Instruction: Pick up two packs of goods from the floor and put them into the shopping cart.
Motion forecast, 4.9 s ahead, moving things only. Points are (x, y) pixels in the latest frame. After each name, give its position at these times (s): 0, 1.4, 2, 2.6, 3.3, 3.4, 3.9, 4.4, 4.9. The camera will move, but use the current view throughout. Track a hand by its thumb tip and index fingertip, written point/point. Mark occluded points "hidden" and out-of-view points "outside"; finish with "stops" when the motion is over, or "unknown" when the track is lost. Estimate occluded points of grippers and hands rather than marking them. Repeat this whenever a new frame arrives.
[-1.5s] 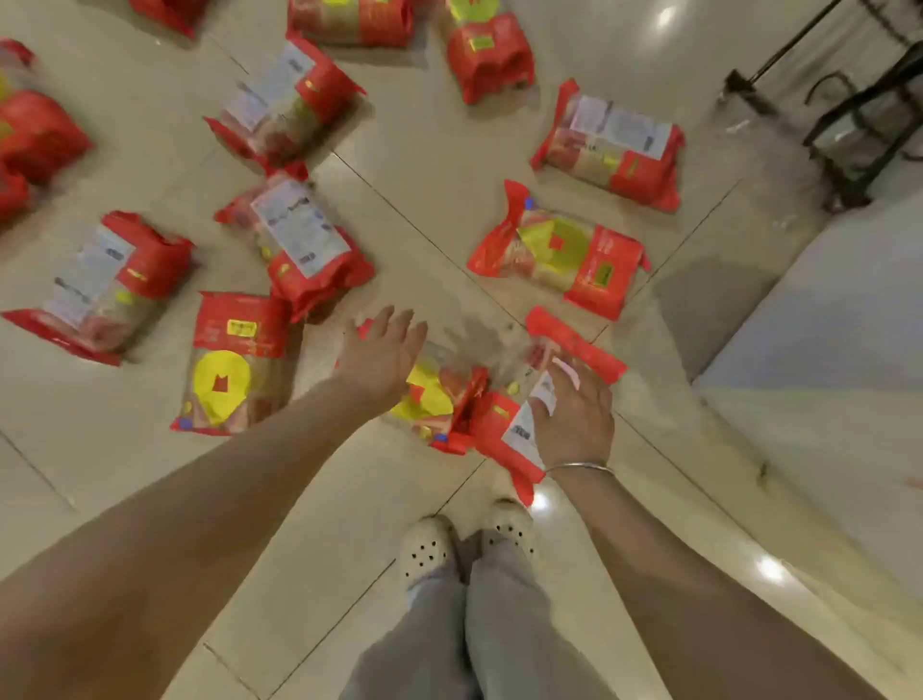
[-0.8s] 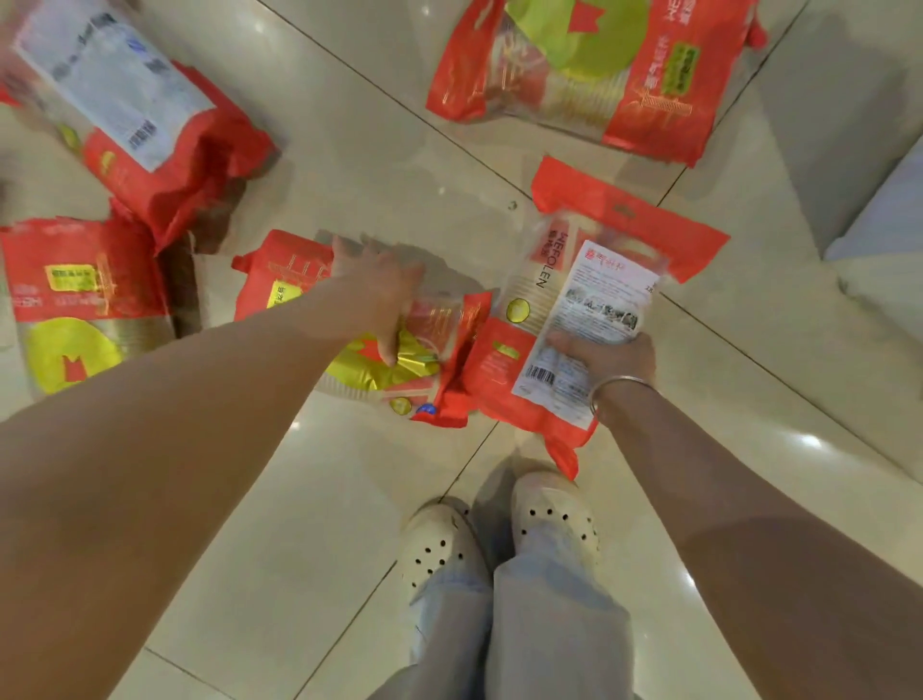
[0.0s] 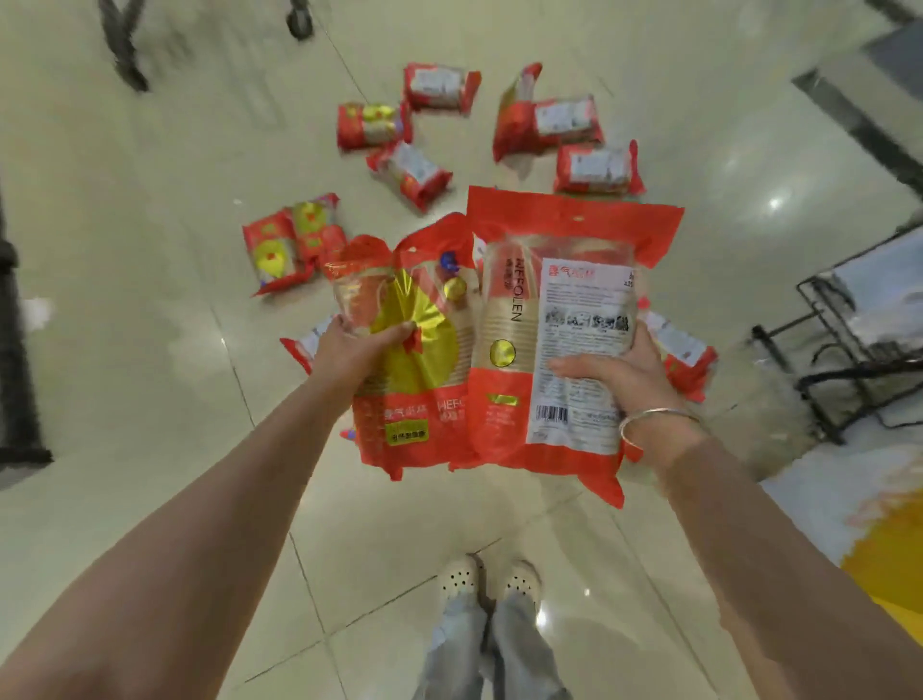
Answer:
red pack of paper cups: (408, 351) outside outside outside outside outside outside outside outside
red pack of paper cups: (560, 339) outside outside outside outside outside outside outside outside
left hand: (414, 326)/(383, 319) outside outside outside outside outside outside outside outside
right hand: (546, 381)/(582, 327) outside outside outside outside outside outside outside outside

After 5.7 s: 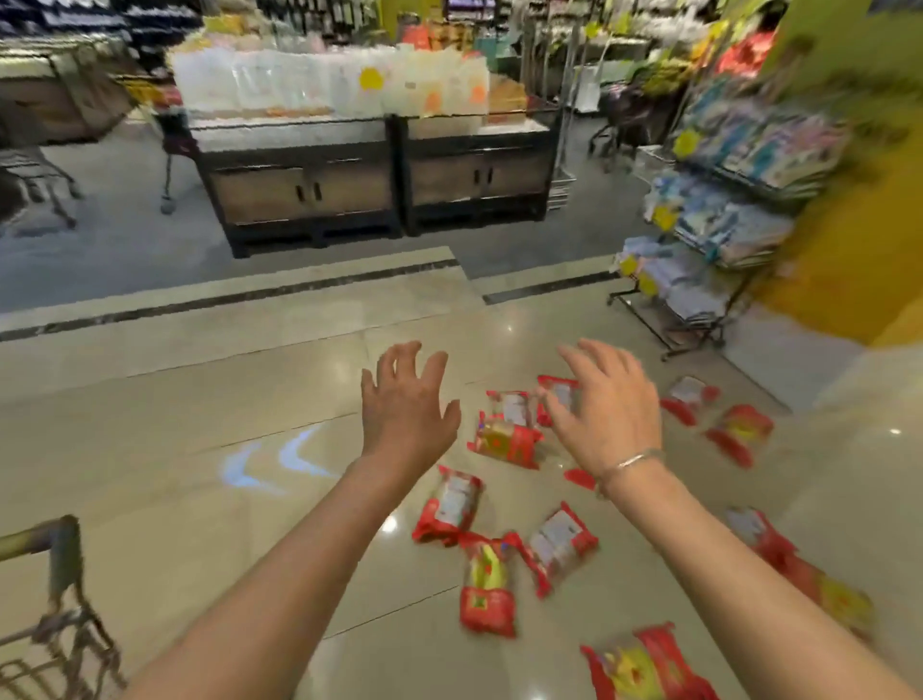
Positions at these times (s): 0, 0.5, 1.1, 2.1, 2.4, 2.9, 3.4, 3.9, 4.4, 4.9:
red pack of paper cups: (450, 505) (450, 505) (450, 505) (453, 476) (437, 385) (282, 226) outside hidden hidden outside
red pack of paper cups: (487, 585) (487, 585) (487, 585) (491, 554) (491, 456) (400, 293) outside outside outside outside
left hand: (455, 396)/(440, 350) (480, 359)/(477, 334) (460, 434)/(458, 422) (455, 486)/(439, 485) (436, 399)/(423, 397) (287, 251)/(268, 242) outside unknown
right hand: (546, 393)/(562, 356) (544, 383)/(562, 358) (500, 471)/(519, 459) (486, 550)/(509, 550) (485, 452)/(508, 448) (388, 287)/(411, 281) outside/(4, 230) outside outside outside

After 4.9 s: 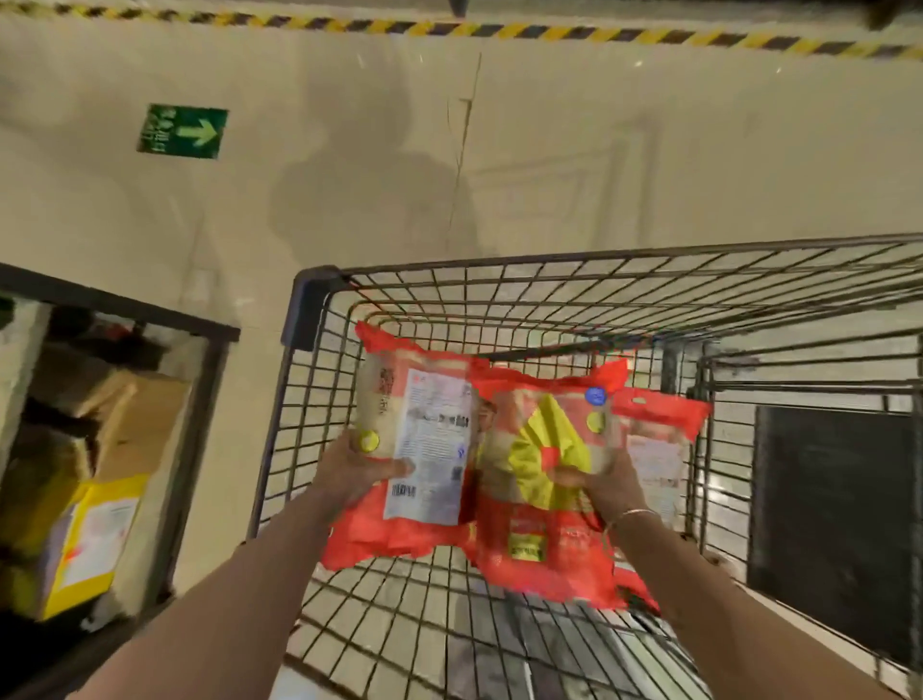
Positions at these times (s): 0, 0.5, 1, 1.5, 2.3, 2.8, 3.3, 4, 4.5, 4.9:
red pack of paper cups: (411, 450) (417, 438) (409, 522) stops
red pack of paper cups: (545, 479) (544, 478) (574, 596) stops
left hand: (416, 474)/(398, 443) (420, 466)/(370, 436) (706, 322)/(685, 192) unknown
right hand: (534, 476)/(574, 454) (542, 468)/(596, 424) outside unknown

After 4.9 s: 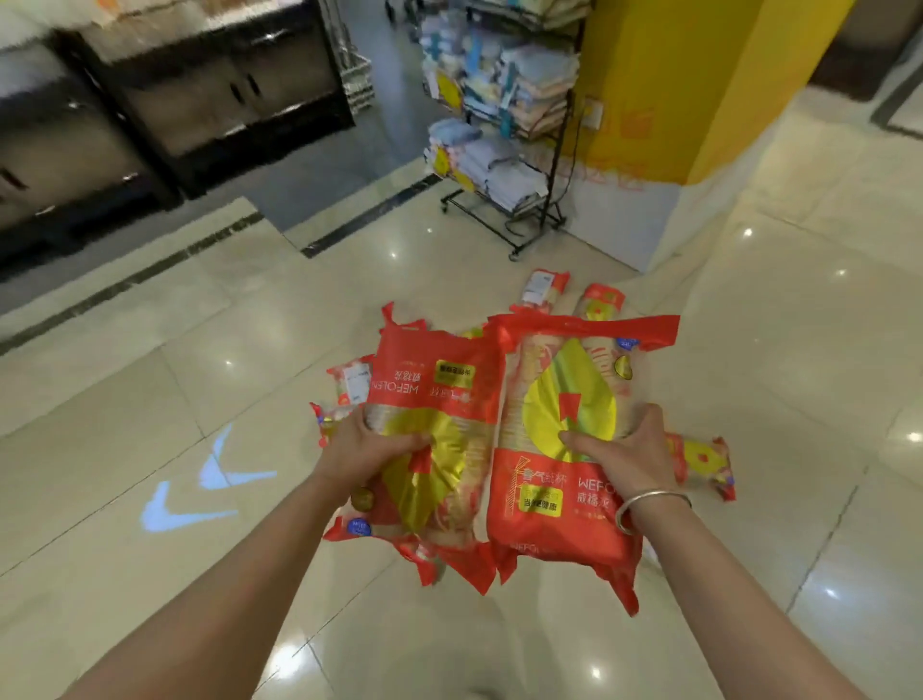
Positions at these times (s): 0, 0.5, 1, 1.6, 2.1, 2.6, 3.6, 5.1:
red pack of paper cups: (425, 445) outside hidden hidden hidden hidden hidden hidden
red pack of paper cups: (568, 445) outside hidden hidden outside outside hidden hidden
left hand: (434, 442)/(411, 416) outside unknown
right hand: (559, 433)/(616, 412) outside unknown

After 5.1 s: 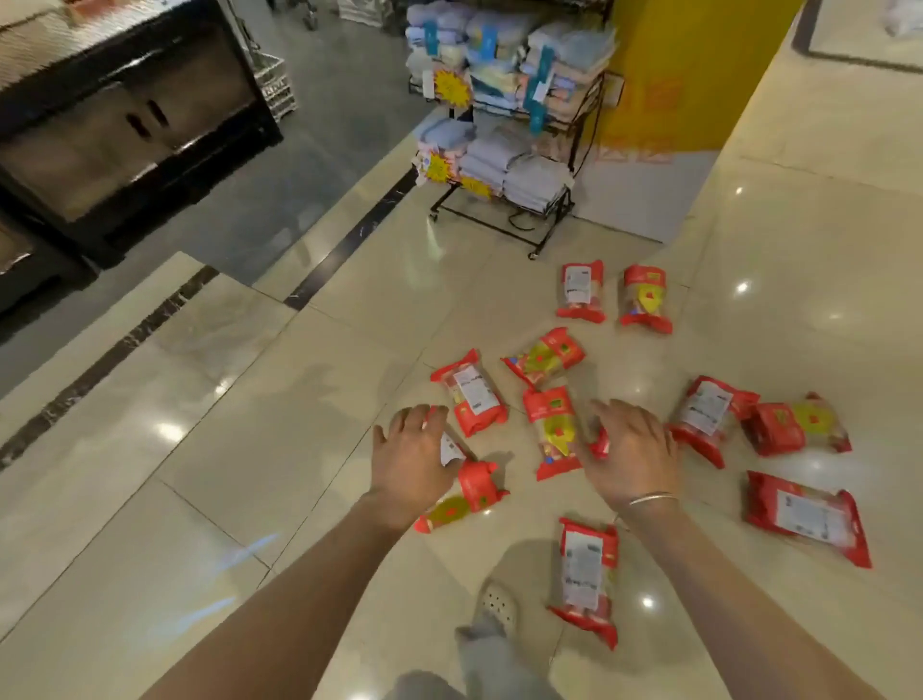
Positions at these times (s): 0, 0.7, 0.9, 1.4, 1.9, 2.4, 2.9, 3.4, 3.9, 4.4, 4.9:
red pack of paper cups: (461, 498) (461, 498) (461, 498) (519, 519) (523, 519) (669, 467) outside hidden hidden hidden hidden
red pack of paper cups: (586, 577) (586, 577) (586, 577) (583, 578) (585, 570) (787, 593) hidden hidden hidden hidden hidden
left hand: (460, 456)/(443, 403) (468, 495)/(466, 462) (470, 506)/(454, 476) (529, 520)/(523, 506) (531, 518)/(526, 502) (679, 463)/(682, 440) unknown
right hand: (570, 443)/(591, 405) (568, 541)/(583, 525) (567, 560)/(583, 539) (574, 570)/(627, 577) (582, 558)/(610, 571) (792, 567)/(861, 609) unknown

